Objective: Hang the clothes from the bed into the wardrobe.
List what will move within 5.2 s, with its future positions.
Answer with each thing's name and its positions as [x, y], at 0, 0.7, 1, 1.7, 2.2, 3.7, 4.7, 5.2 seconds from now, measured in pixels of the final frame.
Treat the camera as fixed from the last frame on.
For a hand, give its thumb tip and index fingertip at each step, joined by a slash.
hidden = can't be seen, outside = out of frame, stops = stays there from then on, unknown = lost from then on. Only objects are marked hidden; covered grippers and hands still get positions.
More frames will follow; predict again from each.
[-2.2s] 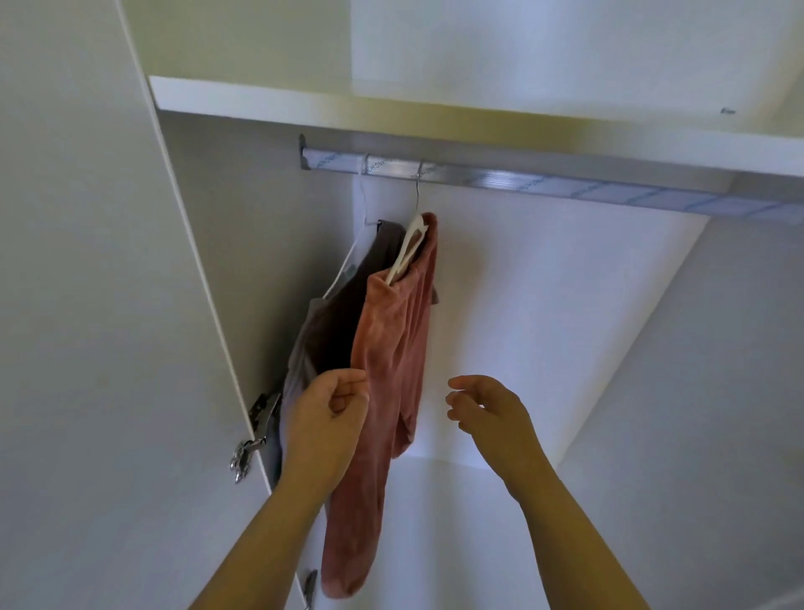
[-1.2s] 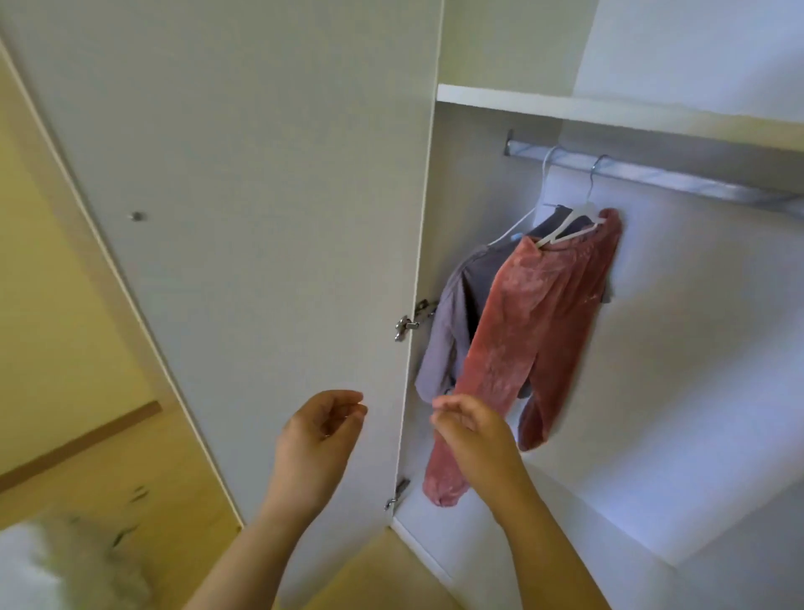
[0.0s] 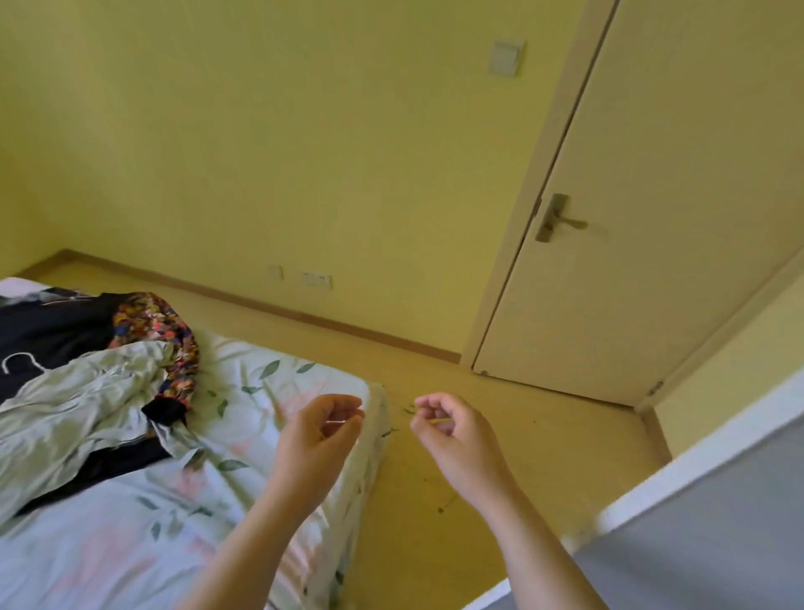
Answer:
left hand: [357, 416]/[361, 401] [273, 282]/[277, 270] [271, 264]/[273, 254] [321, 211]/[320, 203] [343, 194]/[343, 186] [254, 164]/[251, 157] [125, 184]/[117, 182] [67, 215]/[61, 214]
right hand: [414, 417]/[414, 405] [326, 275]/[324, 268] [322, 251]/[319, 246] [355, 197]/[352, 194] [372, 186]/[369, 183] [260, 152]/[257, 149] [129, 171]/[123, 171] [45, 191]/[39, 193]

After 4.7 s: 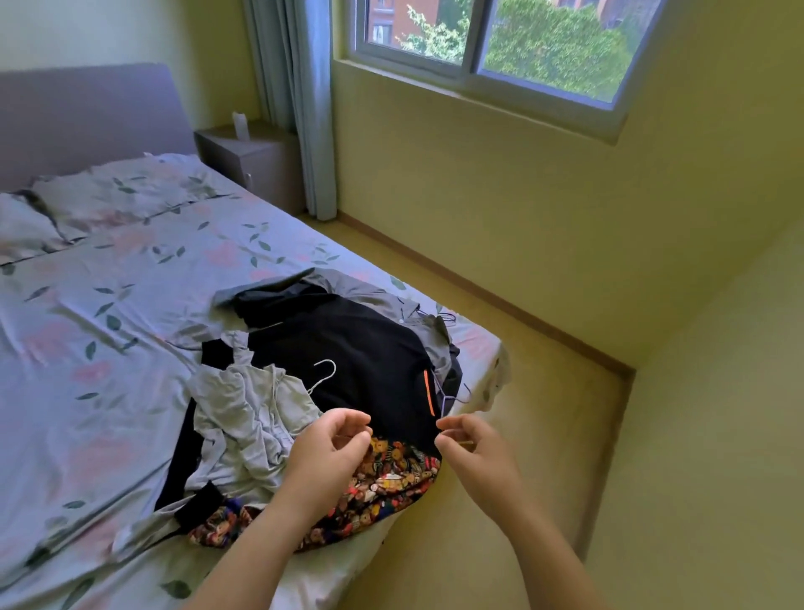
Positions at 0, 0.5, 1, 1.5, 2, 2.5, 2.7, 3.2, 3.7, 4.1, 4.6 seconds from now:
light grey shirt on white hanger: [249, 421] [249, 421] [249, 421] [249, 421] [260, 424] [285, 400] [300, 393] [304, 393] [303, 387] [288, 364] [289, 360]
black sweatshirt with patterned sleeves on purple hanger: [345, 365] [345, 365] [345, 365] [345, 365] [345, 365] [345, 365] [345, 365] [345, 365] [364, 371] [359, 357] [351, 324]
left hand: [365, 434]/[370, 420] [365, 366]/[367, 360] [338, 388]/[334, 385] [327, 412]/[313, 412] [319, 425]/[315, 427] [354, 402]/[349, 414] [358, 394]/[357, 407] [362, 398]/[363, 403] [351, 389]/[355, 392] [318, 356]/[322, 364] [262, 291]/[263, 312]
right hand: [438, 436]/[434, 425] [421, 335]/[416, 331] [398, 347]/[392, 344] [377, 368]/[371, 364] [382, 382]/[377, 380] [412, 394]/[406, 391] [428, 399]/[426, 399] [429, 411]/[444, 412] [422, 365]/[418, 369] [404, 305]/[395, 314] [368, 224]/[356, 238]

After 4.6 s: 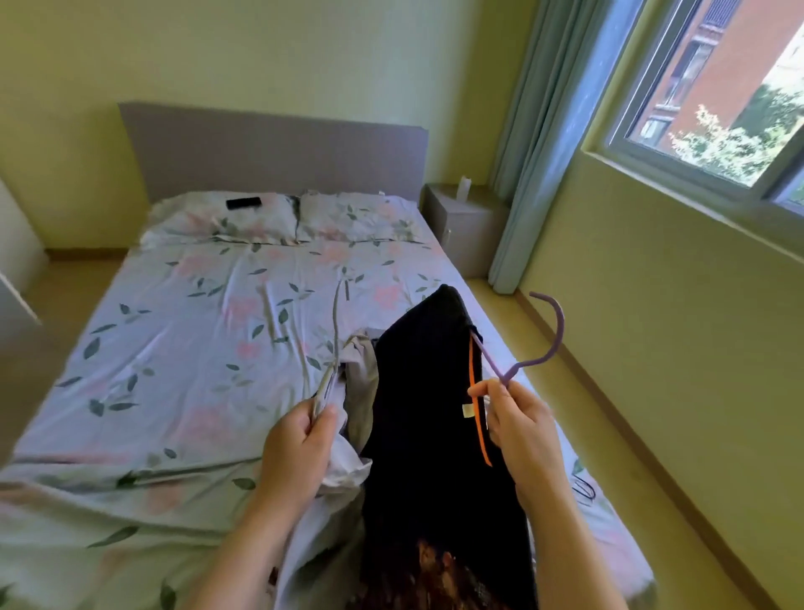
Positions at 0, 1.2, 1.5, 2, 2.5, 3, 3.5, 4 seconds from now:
light grey shirt on white hanger: [333, 484] outside hidden hidden hidden hidden hidden hidden
black sweatshirt with patterned sleeves on purple hanger: [433, 465] [299, 495] outside outside outside hidden outside outside
left hand: [334, 406]/[315, 438] outside unknown
right hand: [495, 385]/[470, 396] [310, 459]/[300, 570] unknown

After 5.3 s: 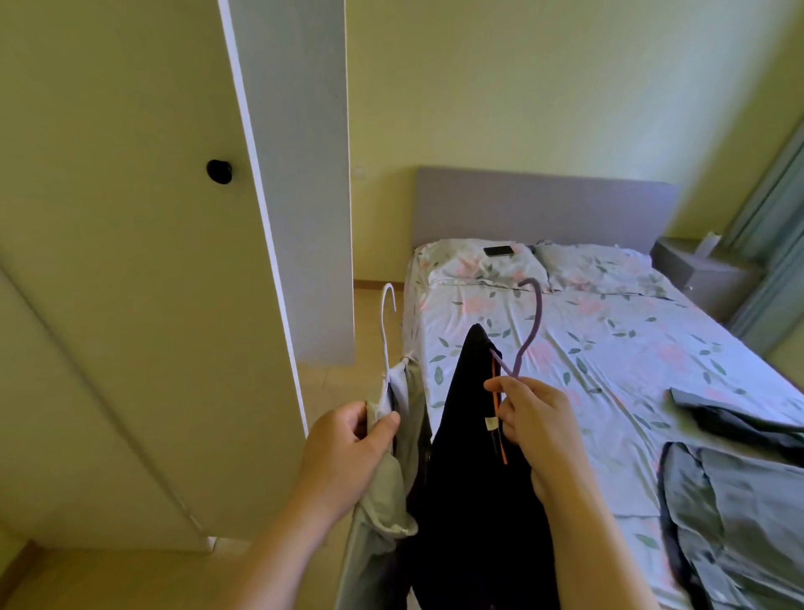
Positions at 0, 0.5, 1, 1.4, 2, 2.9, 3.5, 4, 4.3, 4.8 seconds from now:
light grey shirt on white hanger: [381, 503] [364, 378] [408, 308] [463, 288] [474, 243] [378, 203] [329, 191] [331, 211] [316, 226] [290, 226]
black sweatshirt with patterned sleeves on purple hanger: [475, 497] [434, 368] [461, 305] [508, 281] [515, 237] [410, 196] [356, 201] [359, 221] [351, 231] [317, 224]
left hand: [393, 412]/[365, 444] [391, 308]/[371, 328] [422, 253]/[409, 272] [475, 240]/[458, 255] [496, 209]/[482, 213] [377, 175]/[371, 184] [323, 169]/[321, 184] [322, 192]/[317, 205] [302, 205]/[300, 220] [268, 200]/[274, 213]
right hand: [503, 386]/[482, 392] [475, 290]/[456, 293] [489, 248]/[474, 251] [534, 237]/[519, 239] [542, 203]/[528, 205] [410, 165]/[403, 167] [348, 161]/[344, 162] [354, 185]/[349, 186] [339, 201]/[334, 202] [301, 192]/[299, 197]

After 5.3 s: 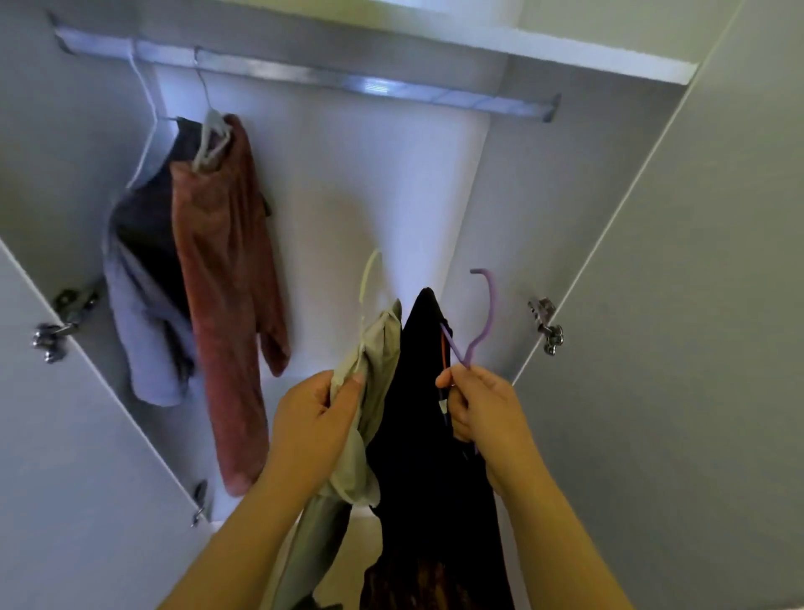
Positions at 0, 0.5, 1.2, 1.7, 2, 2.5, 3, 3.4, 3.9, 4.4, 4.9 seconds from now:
light grey shirt on white hanger: [345, 472] [317, 450] [273, 370] [289, 316] [284, 291] [265, 241] [257, 240] [257, 247] [246, 261] stops
black sweatshirt with patterned sleeves on purple hanger: [430, 478] [407, 429] [363, 361] [369, 306] [367, 276] [356, 247] [351, 247] [337, 244] [309, 223] [291, 230] [293, 218]
left hand: [358, 370]/[331, 412] [313, 337]/[308, 374] [271, 247]/[257, 281] [281, 207]/[281, 242] [270, 181]/[269, 213] [247, 124]/[256, 147] [243, 139]/[252, 161] [256, 161]/[242, 156] [243, 183]/[220, 165] [243, 178]/[232, 161] [256, 200]/[249, 182]
right hand: [453, 369]/[435, 388] [416, 322]/[400, 342] [384, 246]/[364, 264] [375, 214]/[361, 226] [367, 195]/[356, 207] [360, 168]/[346, 181] [355, 173]/[341, 186] [330, 166]/[316, 177] [302, 117]/[288, 127] [302, 146]/[304, 145] [307, 177]/[303, 168]

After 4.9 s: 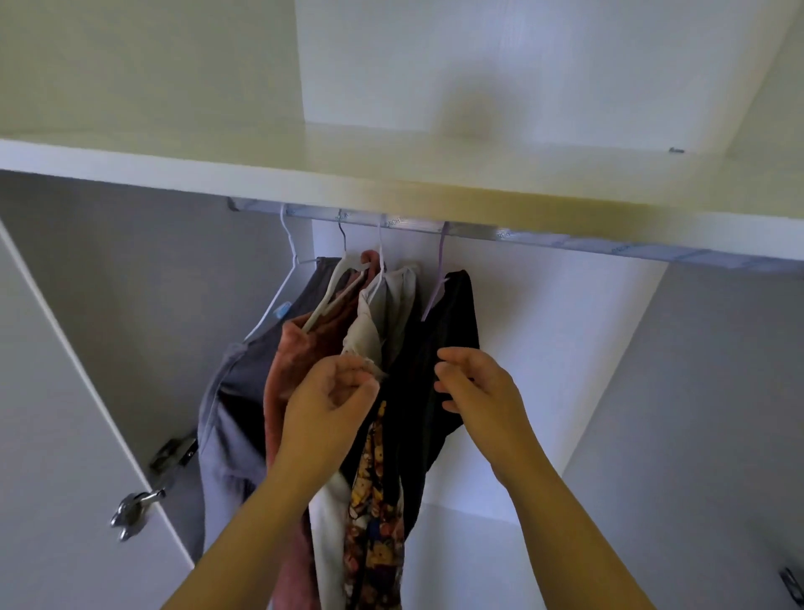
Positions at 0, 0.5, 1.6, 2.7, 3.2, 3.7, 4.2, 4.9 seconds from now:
left hand: [372, 385]/[368, 365] [262, 521]/[258, 497] unknown
right hand: [441, 362]/[437, 349] [338, 476]/[329, 455] unknown

